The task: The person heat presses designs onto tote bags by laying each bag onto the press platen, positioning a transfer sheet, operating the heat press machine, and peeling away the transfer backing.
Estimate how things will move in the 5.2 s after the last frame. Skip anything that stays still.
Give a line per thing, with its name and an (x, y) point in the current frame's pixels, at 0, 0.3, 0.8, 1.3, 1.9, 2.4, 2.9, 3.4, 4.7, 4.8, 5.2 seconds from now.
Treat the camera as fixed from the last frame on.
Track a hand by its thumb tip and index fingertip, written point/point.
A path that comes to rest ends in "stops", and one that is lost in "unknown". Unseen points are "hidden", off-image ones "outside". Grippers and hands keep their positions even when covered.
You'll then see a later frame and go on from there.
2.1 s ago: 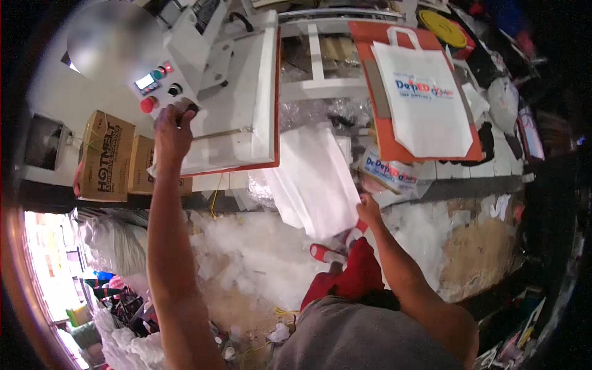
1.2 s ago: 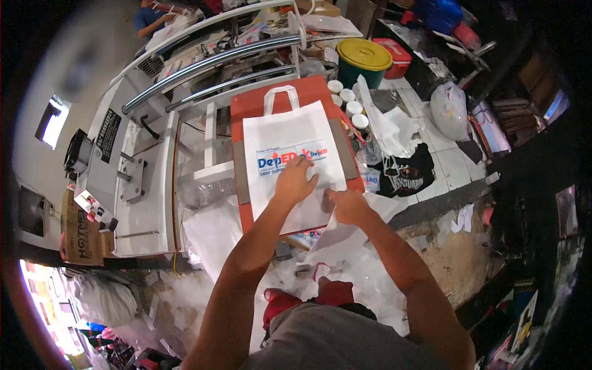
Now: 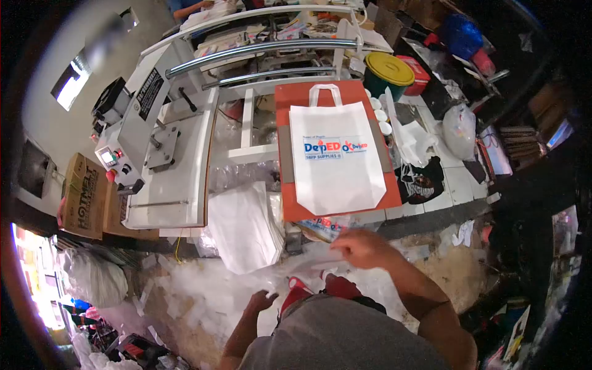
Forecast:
white tote bag: (314, 259) (292, 174) (335, 142) (337, 154) (335, 157) (334, 154) (336, 157) (336, 157) (335, 162) stops
left hand: (279, 295)/(268, 294) (293, 254)/(294, 245) (306, 174)/(292, 165) (298, 147)/(297, 137) (297, 163)/(297, 153) (297, 180)/(297, 168) (298, 187)/(297, 175) (302, 188)/(295, 180) (270, 342)/(267, 342) (270, 340)/(267, 340) (271, 314)/(269, 314)
right hand: (346, 248)/(338, 245) (395, 180)/(389, 171) (385, 171)/(387, 166) (384, 144)/(385, 133) (380, 158)/(375, 152) (381, 171)/(379, 163) (381, 177)/(384, 166) (380, 178)/(386, 176) (338, 217)/(339, 213) (338, 216)/(340, 212) unknown

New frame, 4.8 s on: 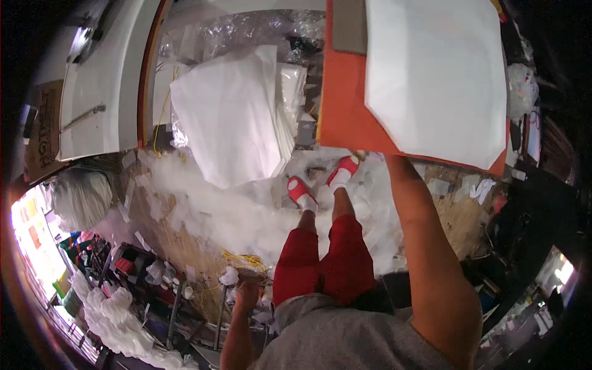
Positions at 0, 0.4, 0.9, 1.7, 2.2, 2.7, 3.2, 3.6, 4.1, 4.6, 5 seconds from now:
DepEd logo transfer sheet: hidden hidden hidden (465, 207) (446, 22) (445, 22) (441, 25) (437, 26) stops
left hand: (259, 284)/(255, 281) (263, 257)/(261, 255) (283, 245)/(281, 241) (430, 222)/(430, 198) outside outside (417, 6)/outside (419, 28)/outside (418, 28)/(417, 1) outside (45, 120)/(34, 113)

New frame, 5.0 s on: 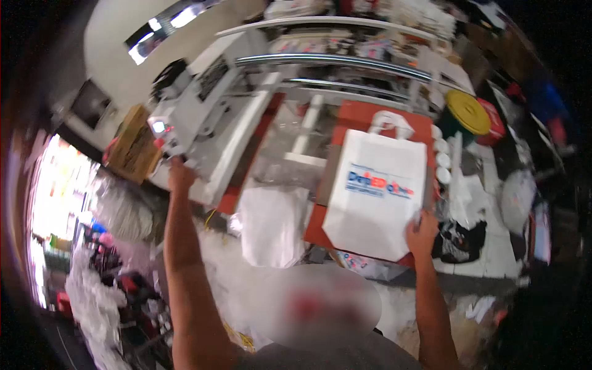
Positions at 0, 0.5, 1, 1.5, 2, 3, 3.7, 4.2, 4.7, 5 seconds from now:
heat press head with control panel: (204, 120) (233, 121) (298, 141) (351, 150) (388, 169) (380, 166) stops
white tote bag: (271, 225) (271, 225) (271, 225) (271, 225) (271, 225) (261, 221) (204, 309) (152, 159) (210, 157) (208, 157)
left hand: (188, 167)/(180, 156) (209, 167)/(203, 162) (288, 190)/(283, 185) (279, 231)/(283, 221) (233, 253)/(234, 252) (245, 228)/(241, 226) (191, 278)/(190, 261) (109, 156)/(107, 147) (185, 162)/(188, 153) (184, 165)/(186, 154)
right hand: (415, 221)/(423, 208) (416, 221)/(424, 211) (418, 221)/(424, 212) (340, 225)/(346, 209) (355, 215)/(371, 210) (294, 319)/(301, 322) (250, 303)/(258, 294) (142, 151)/(149, 141) (230, 162)/(233, 156) (225, 166)/(227, 159)

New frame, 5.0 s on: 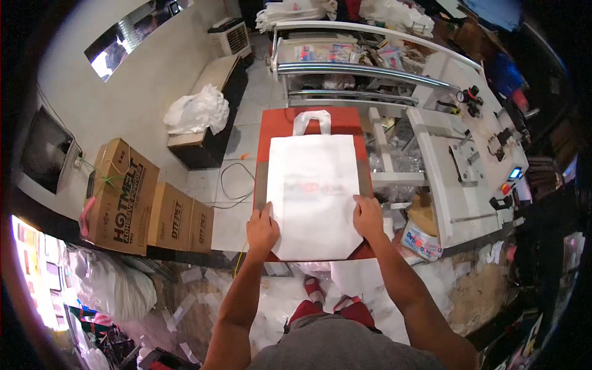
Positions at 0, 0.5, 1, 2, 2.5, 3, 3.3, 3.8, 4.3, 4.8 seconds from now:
DepEd logo transfer sheet: (421, 242) (421, 242) (421, 242) (421, 242) (421, 242) (413, 239) (412, 240) (413, 238) (396, 295) (313, 189)
left hand: (271, 218)/(269, 201) (293, 172)/(291, 156) (298, 208)/(296, 187) (270, 240)/(264, 232) (233, 265)/(234, 264) (330, 328)/(325, 327) (344, 318)/(339, 315) (335, 321)/(332, 319) (377, 286)/(373, 277) (281, 190)/(280, 189)
right hand: (359, 204)/(357, 195) (327, 172)/(327, 153) (327, 172)/(331, 153) (343, 229)/(350, 207) (399, 252)/(401, 249) (415, 234)/(418, 232) (416, 237)/(420, 232) (415, 237)/(418, 233) (398, 281)/(396, 274) (353, 213)/(362, 195)

